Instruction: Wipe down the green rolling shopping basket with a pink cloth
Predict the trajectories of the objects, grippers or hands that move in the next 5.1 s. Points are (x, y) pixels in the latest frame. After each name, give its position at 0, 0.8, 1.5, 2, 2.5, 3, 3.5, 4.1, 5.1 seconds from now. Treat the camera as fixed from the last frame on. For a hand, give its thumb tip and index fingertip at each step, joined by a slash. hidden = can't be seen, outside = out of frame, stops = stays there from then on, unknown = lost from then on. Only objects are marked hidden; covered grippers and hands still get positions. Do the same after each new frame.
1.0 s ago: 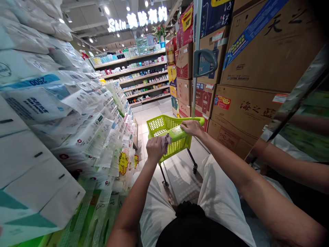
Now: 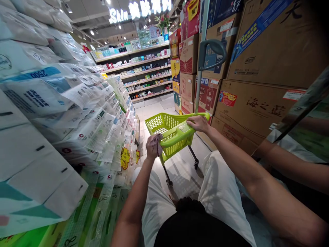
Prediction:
green rolling shopping basket: (172, 134) (171, 136) (164, 134) stops
pink cloth: (157, 143) (158, 138) (170, 142) (171, 143) (160, 130) (168, 151) (169, 153) (158, 146) (176, 144)
left hand: (157, 141)/(159, 136) (159, 136)/(160, 134) (171, 142)/(167, 135) (172, 143)/(171, 136) (159, 126)/(158, 125) (168, 150)/(163, 146) (169, 154)/(167, 150) (159, 148)/(154, 144) (174, 148)/(173, 143)
right hand: (188, 122)/(187, 122) (188, 123)/(186, 126) (191, 125)/(190, 135) (191, 123)/(190, 133) (191, 123)/(191, 132) (192, 124)/(191, 132) (192, 124)/(192, 133) stops

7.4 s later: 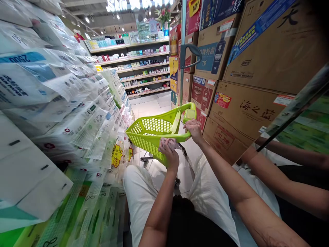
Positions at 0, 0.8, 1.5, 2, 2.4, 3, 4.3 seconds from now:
pink cloth: (170, 144) (168, 139) (175, 139) (169, 143) (171, 148) (170, 149) (182, 127)
left hand: (171, 147)/(170, 139) (170, 142)/(170, 135) (175, 142)/(176, 135) (170, 144)/(168, 137) (172, 154)/(169, 148) (172, 153)/(170, 149) (179, 128)/(182, 125)
right hand: (187, 125)/(187, 133) (188, 126)/(188, 134) (193, 124)/(189, 135) (192, 125)/(188, 135) (193, 124)/(189, 135) (193, 125)/(189, 134) (191, 127)/(194, 134)

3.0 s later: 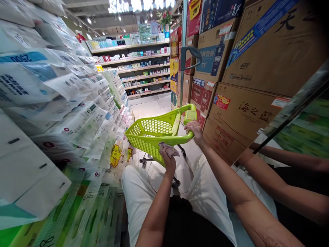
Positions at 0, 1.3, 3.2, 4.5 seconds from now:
pink cloth: (169, 150) (181, 128) (176, 128) (159, 142)
left hand: (171, 154)/(169, 150) (179, 129)/(181, 126) (177, 129)/(179, 127) (157, 146)/(160, 138)
right hand: (192, 126)/(188, 136) (190, 128)/(193, 135) (191, 125)/(192, 133) (190, 122)/(192, 126)

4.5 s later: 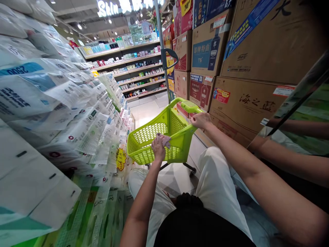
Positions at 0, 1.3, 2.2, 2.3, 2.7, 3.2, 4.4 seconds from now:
pink cloth: (163, 141) (159, 145) (159, 144) (161, 143) (134, 157) (143, 153) (164, 147)
left hand: (161, 146)/(163, 138) (158, 150)/(159, 143) (159, 148)/(160, 140) (161, 147)/(162, 139) (137, 160)/(130, 154) (144, 157)/(141, 151) (167, 153)/(163, 145)
right hand: (192, 119)/(194, 122) (189, 124)/(189, 126) (187, 126)/(186, 126) (187, 126)/(186, 127) (186, 128)/(186, 128) (187, 127)/(187, 129) (192, 126)/(192, 129)

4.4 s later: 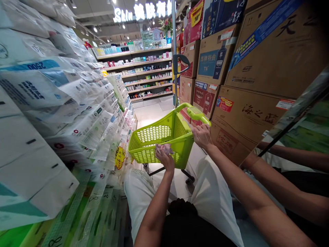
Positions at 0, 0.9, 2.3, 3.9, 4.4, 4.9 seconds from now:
pink cloth: (164, 150) (179, 146) (170, 155) (176, 163) (172, 162) (167, 161)
left hand: (166, 156)/(163, 147) (178, 152)/(178, 142) (170, 160)/(168, 151) (181, 162)/(176, 161) unknown

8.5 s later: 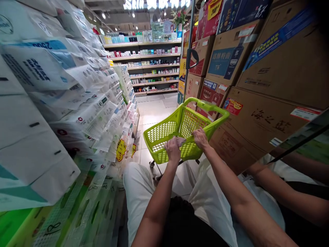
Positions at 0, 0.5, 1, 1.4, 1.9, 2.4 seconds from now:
pink cloth: (177, 142) (182, 147) (178, 149) (165, 153) (172, 160) (171, 161)
left hand: (173, 145)/(175, 139) (181, 149)/(184, 145) (176, 150)/(178, 144) (164, 155)/(166, 151) (169, 162)/(171, 160) (169, 162)/(171, 160)
right hand: (194, 132)/(190, 136) (197, 134)/(190, 138) (195, 134)/(190, 138) (182, 138)/(181, 143) (183, 139)/(182, 146) (182, 143)/(182, 149)

